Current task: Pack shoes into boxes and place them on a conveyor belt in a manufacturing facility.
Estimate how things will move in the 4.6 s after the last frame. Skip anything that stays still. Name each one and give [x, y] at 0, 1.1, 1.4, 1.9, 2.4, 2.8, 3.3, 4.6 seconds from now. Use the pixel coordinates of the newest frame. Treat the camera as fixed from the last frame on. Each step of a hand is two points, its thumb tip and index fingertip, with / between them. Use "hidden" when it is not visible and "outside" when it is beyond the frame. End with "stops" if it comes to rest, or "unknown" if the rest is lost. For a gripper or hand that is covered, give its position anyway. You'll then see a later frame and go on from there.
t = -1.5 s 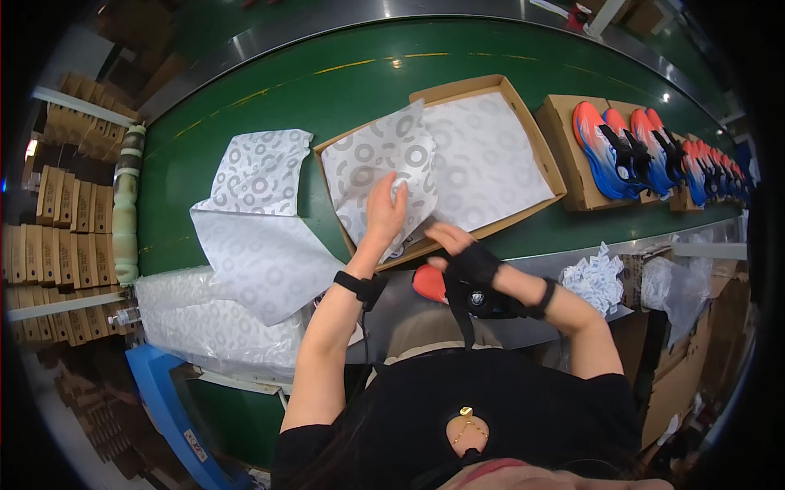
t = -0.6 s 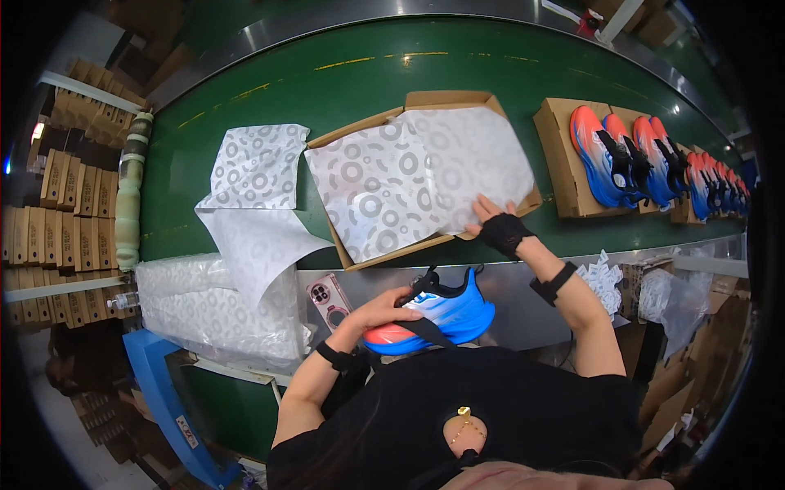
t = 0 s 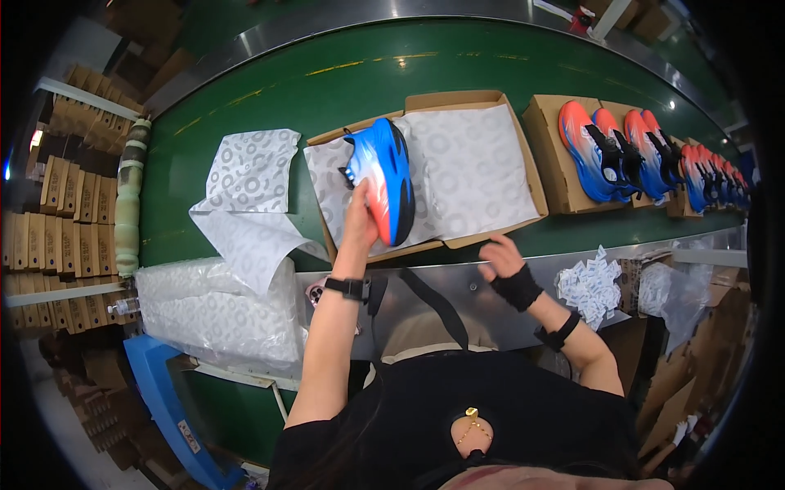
brown cardboard shoebox: [423, 175] [401, 189] [393, 190] [223, 384] [218, 452] hidden hidden hidden
patterned white tissue sheet: [249, 211] [249, 211] [249, 211] [249, 211] [259, 230] [348, 189] [326, 161] [344, 180]
brown cardboard shoebox: [569, 156] [569, 156] [569, 156] [569, 156] [569, 156] [569, 156] [569, 156] [501, 186]
orange and blue sneaker: [589, 152] [589, 152] [589, 152] [589, 152] [589, 152] [589, 152] [553, 154] [432, 337]
orange and blue sneaker: [616, 151] [616, 151] [616, 151] [616, 151] [616, 151] [616, 151] [586, 151] [453, 298]
left hand: [366, 183]/[384, 183] [367, 223]/[366, 223] [347, 211]/[364, 210] [242, 432]/[238, 408] [284, 349]/[244, 344] [351, 263]/[356, 244] [344, 240]/[343, 232] [408, 214]/[406, 210]
right hand: [488, 262]/[490, 254] [467, 238]/[450, 222] [461, 233]/[443, 213] [336, 302]/[326, 296] [321, 294]/[326, 291] [466, 239]/[465, 233] [556, 183]/[560, 168] [478, 247]/[487, 220]

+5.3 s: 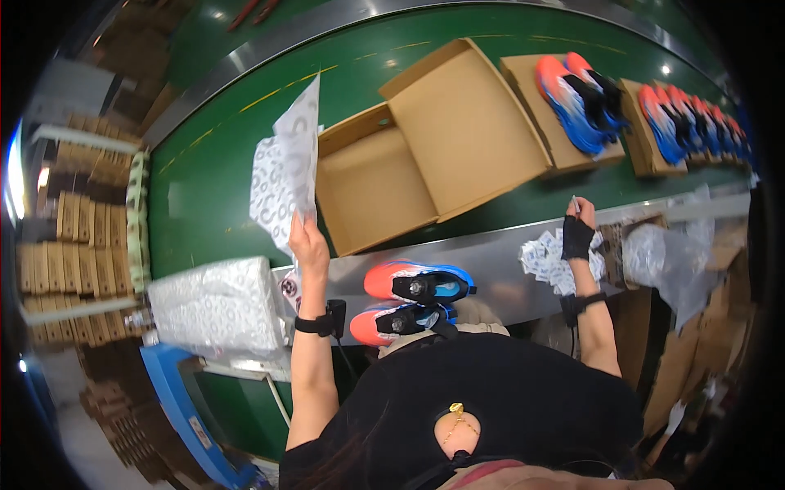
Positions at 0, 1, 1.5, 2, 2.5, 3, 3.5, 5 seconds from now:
patterned white tissue sheet: [288, 171] [416, 115] [413, 135] [420, 135] [408, 147] [368, 153] [385, 153] hidden
brown cardboard shoebox: [423, 153] [423, 153] [423, 153] [423, 153] [423, 153] [423, 153] [423, 153] [317, 190]
orange and blue sneaker: [400, 322] [400, 322] [400, 322] [400, 322] [400, 322] [400, 322] [414, 278] hidden
orange and blue sneaker: [420, 283] [420, 283] [420, 283] [420, 283] [337, 234] hidden hidden hidden
left hand: [310, 218]/[307, 206] [266, 195]/[236, 198] [293, 239]/[289, 241] [276, 233]/[282, 229] [271, 246]/[274, 243] [328, 219]/[327, 202] [351, 209]/[328, 178] [301, 225]/[310, 226]
right hand: [572, 206]/[575, 200] [499, 116]/[510, 106] [570, 105]/[598, 108] [474, 264]/[476, 259] [374, 280]/[381, 268] [338, 231]/[335, 214] [435, 302]/[420, 266] [395, 226]/[372, 212]

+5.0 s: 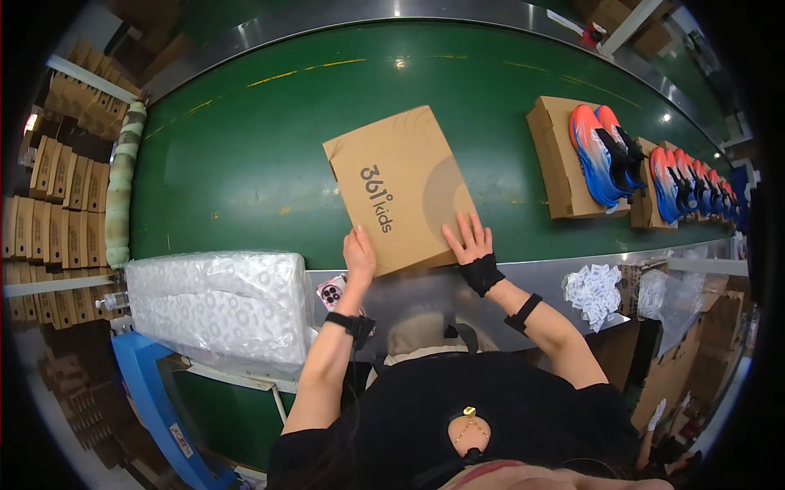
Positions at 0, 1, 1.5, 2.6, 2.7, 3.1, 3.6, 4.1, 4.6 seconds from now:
brown cardboard shoebox: [401, 190] [190, 333] [273, 473] hidden hidden hidden hidden hidden hidden
brown cardboard shoebox: [579, 159] [569, 159] [518, 194] [488, 199] [473, 196] [465, 187] [508, 186] [554, 191] [529, 190]
orange and blue sneaker: [596, 156] [596, 156] [596, 156] [596, 156] [596, 156] [466, 199] [469, 336] [477, 337] [477, 337]
orange and blue sneaker: [621, 149] [621, 149] [621, 149] [502, 180] [505, 179] [507, 171] [471, 295] [481, 299] [481, 299]
left hand: [360, 224]/[363, 225] [190, 375]/[195, 349] [355, 265]/[355, 257] [465, 183]/[444, 160] [424, 208]/[401, 204] [428, 215]/[419, 226] [476, 185]/[447, 197] [462, 204]/[440, 182] [417, 228]/[402, 208]
right hand: [465, 241]/[447, 224] [573, 197]/[569, 204] [480, 246]/[475, 259] [547, 187]/[553, 169] [545, 211]/[559, 186] [525, 228]/[532, 216] [507, 322]/[508, 319] [581, 241]/[583, 230] [576, 267]/[576, 266]

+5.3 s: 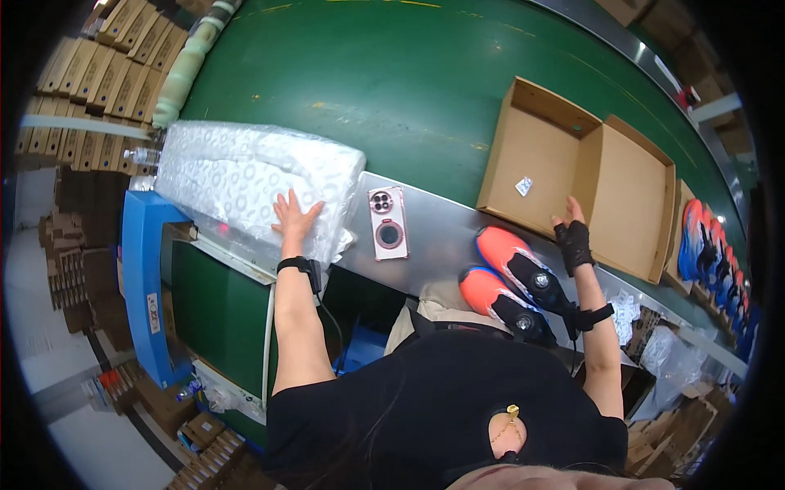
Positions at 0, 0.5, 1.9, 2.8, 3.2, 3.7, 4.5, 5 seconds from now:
brown cardboard shoebox: [579, 178] [579, 178] [579, 178] [579, 178] [579, 178] [579, 178] [579, 138] [535, 134]
orange and blue sneaker: [503, 306] [503, 306] [503, 306] [503, 306] [518, 260] [532, 235] [547, 144] hidden
orange and blue sneaker: [524, 269] [524, 269] [524, 269] [540, 156] hidden hidden hidden hidden
patterned white tissue sheet: hidden [266, 179] [611, 176] [636, 172] [594, 160] [605, 163] [605, 163] hidden
left hand: [316, 206]/[288, 193] [263, 193]/[263, 196] [439, 121]/[432, 134] [485, 156]/[483, 148] [547, 173]/[541, 150] [532, 268]/[553, 224] [478, 130]/[481, 139] [461, 159]/[456, 159]
right hand: [558, 217]/[574, 196] [538, 224]/[545, 199] [660, 263]/[675, 265] [544, 174]/[556, 179] [528, 268]/[536, 232] [572, 267]/[575, 226] [572, 213]/[580, 205] [547, 216]/[542, 192]

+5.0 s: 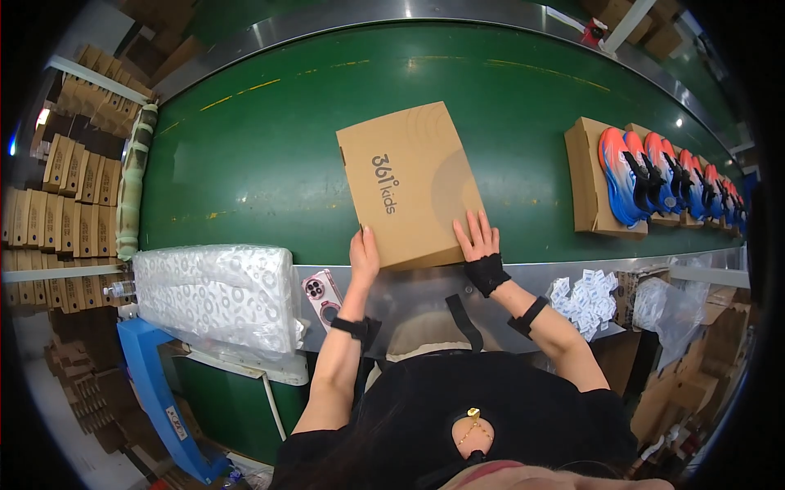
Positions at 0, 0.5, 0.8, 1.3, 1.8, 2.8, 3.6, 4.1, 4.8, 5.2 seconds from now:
brown cardboard shoebox: [411, 186] [420, 178] [367, 223] [255, 472] stops
brown cardboard shoebox: [604, 179] [604, 179] [604, 179] [604, 179] [604, 179] [502, 204] [471, 192] stops
orange and blue sneaker: [621, 176] [621, 176] [621, 176] [621, 176] [621, 176] [621, 176] [479, 193] [477, 185] [459, 197] [455, 198]
orange and blue sneaker: [643, 174] [643, 174] [643, 174] [643, 174] [643, 174] [643, 174] [519, 199] [513, 188] [501, 199] [502, 192]
small white desiccant packet: hidden hidden [487, 256] [471, 249] [454, 242] [397, 229] hidden hidden [397, 185] [370, 206]
left hand: [364, 229]/[366, 225] [365, 213]/[376, 216] [280, 272]/[296, 248] [206, 380]/[218, 360] [465, 248]/[468, 250] [406, 223]/[410, 221] [472, 202]/[476, 175] [486, 150]/[481, 142] [405, 164]/[411, 166] [374, 189]/[378, 191]
right hand: [471, 242]/[457, 223] [476, 227]/[461, 204] [508, 221]/[522, 204] [475, 247]/[473, 242] [478, 251]/[480, 241] [467, 246]/[468, 237] [517, 242]/[523, 228] [529, 154]/[527, 149] [504, 205]/[511, 192] [486, 208]/[488, 181]

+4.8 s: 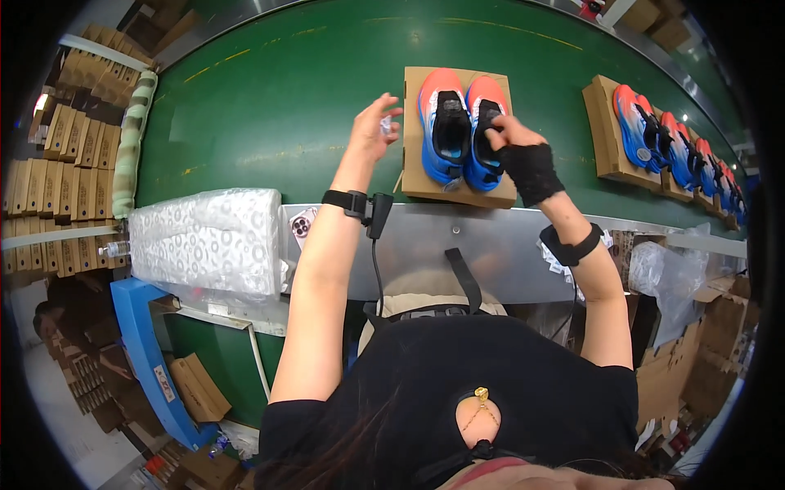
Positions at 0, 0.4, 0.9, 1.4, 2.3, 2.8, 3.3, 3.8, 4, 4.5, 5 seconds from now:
brown cardboard shoebox: [457, 137] [457, 137] [451, 136] [464, 116] [479, 132] [456, 138] stops
orange and blue sneaker: [444, 127] [441, 130] [405, 288] [414, 282] stops
orange and blue sneaker: [487, 132] [489, 130] [419, 237] stops
patterned white tissue sheet: hidden hidden hidden hidden hidden hidden [212, 239] [299, 142] [416, 102] [474, 121] [454, 131]
small white desiccant packet: [386, 125] [361, 147] hidden hidden [433, 167] [433, 167] [433, 167] hidden hidden hidden hidden
left hand: [392, 97]/[399, 102] [364, 126]/[368, 130] [403, 144]/[397, 151] [467, 139]/[435, 116] [342, 179]/[335, 172] [261, 250]/[240, 246] [216, 243]/[218, 246] [360, 108]/[360, 118] [428, 139]/[412, 102] [349, 184]/[350, 173] [301, 167]/[291, 173]
right hand: [489, 136]/[496, 125] [472, 143]/[475, 118] [436, 276]/[423, 267] [497, 187]/[517, 157] [486, 214]/[489, 202] [432, 209]/[429, 189] [430, 207]/[425, 189] [370, 162]/[379, 139] [533, 112]/[526, 130] [613, 168]/[613, 175] [484, 266]/[486, 255]

